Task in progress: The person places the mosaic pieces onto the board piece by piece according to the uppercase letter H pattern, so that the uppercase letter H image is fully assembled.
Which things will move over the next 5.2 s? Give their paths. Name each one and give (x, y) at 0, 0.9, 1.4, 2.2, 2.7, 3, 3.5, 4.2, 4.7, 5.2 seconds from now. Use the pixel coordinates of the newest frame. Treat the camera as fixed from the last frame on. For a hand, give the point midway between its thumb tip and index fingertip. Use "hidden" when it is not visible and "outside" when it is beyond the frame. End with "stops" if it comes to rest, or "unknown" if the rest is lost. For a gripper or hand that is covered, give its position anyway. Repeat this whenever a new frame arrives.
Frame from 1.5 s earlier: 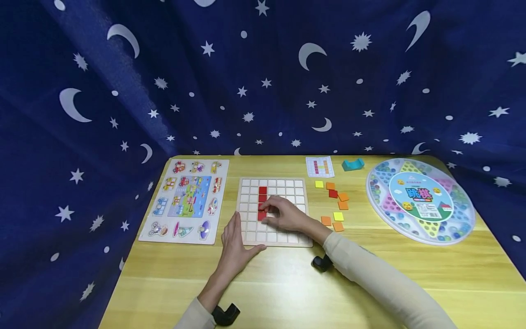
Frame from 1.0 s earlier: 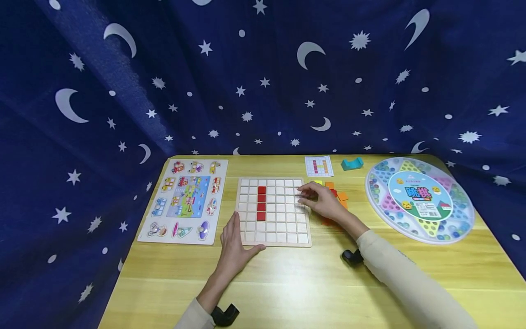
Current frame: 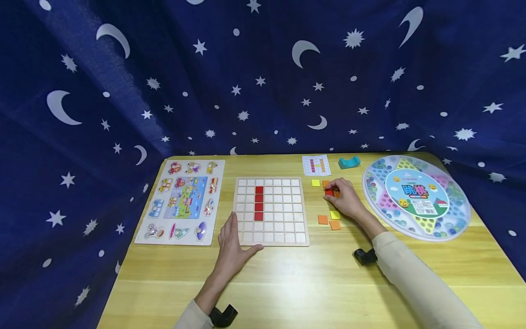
red square tile: (330, 193) (322, 195) (323, 195) (317, 194) (295, 199) (282, 206) (260, 225) stops
right hand: (333, 193) (327, 195) (328, 195) (321, 195) (299, 201) (285, 208) (262, 228) stops

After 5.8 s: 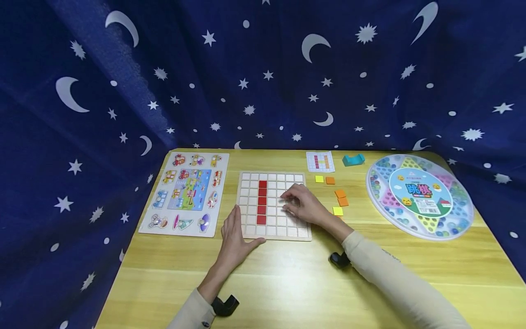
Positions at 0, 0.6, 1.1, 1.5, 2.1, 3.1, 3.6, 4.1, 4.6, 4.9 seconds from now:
yellow square tile: (319, 179) (318, 180) (318, 184) (318, 184) (317, 185) (311, 187) (282, 196) (271, 199) stops
right hand: (288, 204) (320, 182) (321, 185) (321, 185) (320, 186) (313, 188) (284, 197) (273, 202) stops

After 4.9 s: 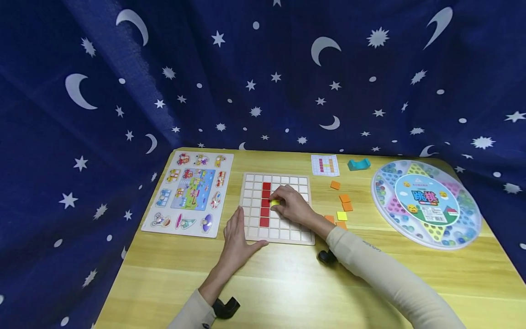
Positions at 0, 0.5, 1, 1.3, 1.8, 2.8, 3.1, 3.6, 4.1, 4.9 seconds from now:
yellow square tile: (342, 216) (342, 216) (342, 216) (342, 215) (342, 215) (341, 213) (341, 214) (340, 213) (324, 206) (285, 203)
right hand: (276, 206) (276, 206) (286, 206) (319, 208) (348, 214) (349, 214) (349, 214) (347, 213) (331, 205) (289, 203)

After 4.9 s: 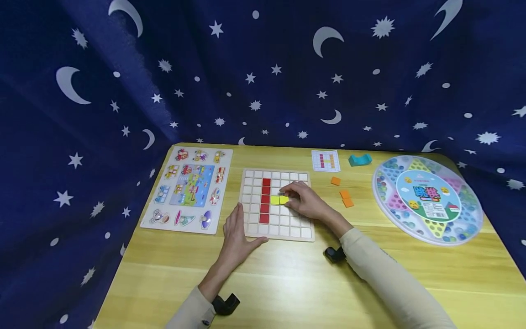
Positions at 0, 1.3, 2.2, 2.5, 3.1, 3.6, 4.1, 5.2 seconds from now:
orange square tile: (335, 181) (335, 181) (336, 182) (336, 182) (335, 183) (325, 183) (296, 185) (295, 184)
right hand: (289, 199) (290, 203) (335, 183) (339, 182) (341, 181) (330, 181) (299, 185) (299, 185)

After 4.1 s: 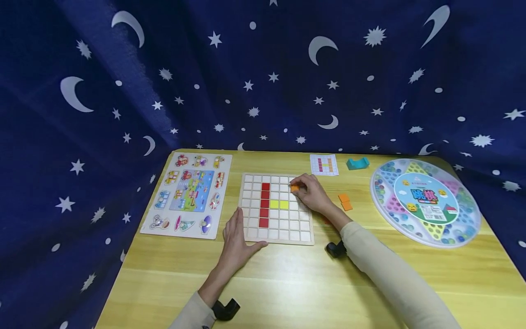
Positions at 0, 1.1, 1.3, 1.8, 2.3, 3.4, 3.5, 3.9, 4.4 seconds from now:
right hand: (298, 188) (297, 189) (297, 188) (297, 188) (306, 191) (333, 222) (334, 223) unknown

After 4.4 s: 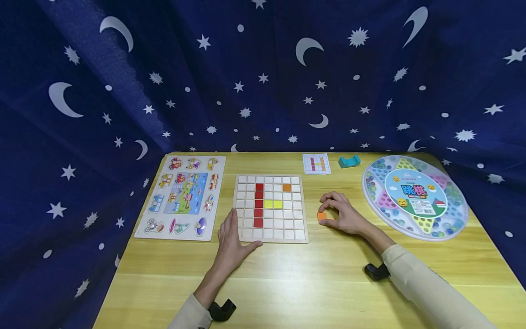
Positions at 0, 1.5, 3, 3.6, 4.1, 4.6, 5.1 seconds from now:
orange square tile: (322, 216) (287, 194) stops
right hand: (327, 220) (291, 198) (298, 200) (336, 220) stops

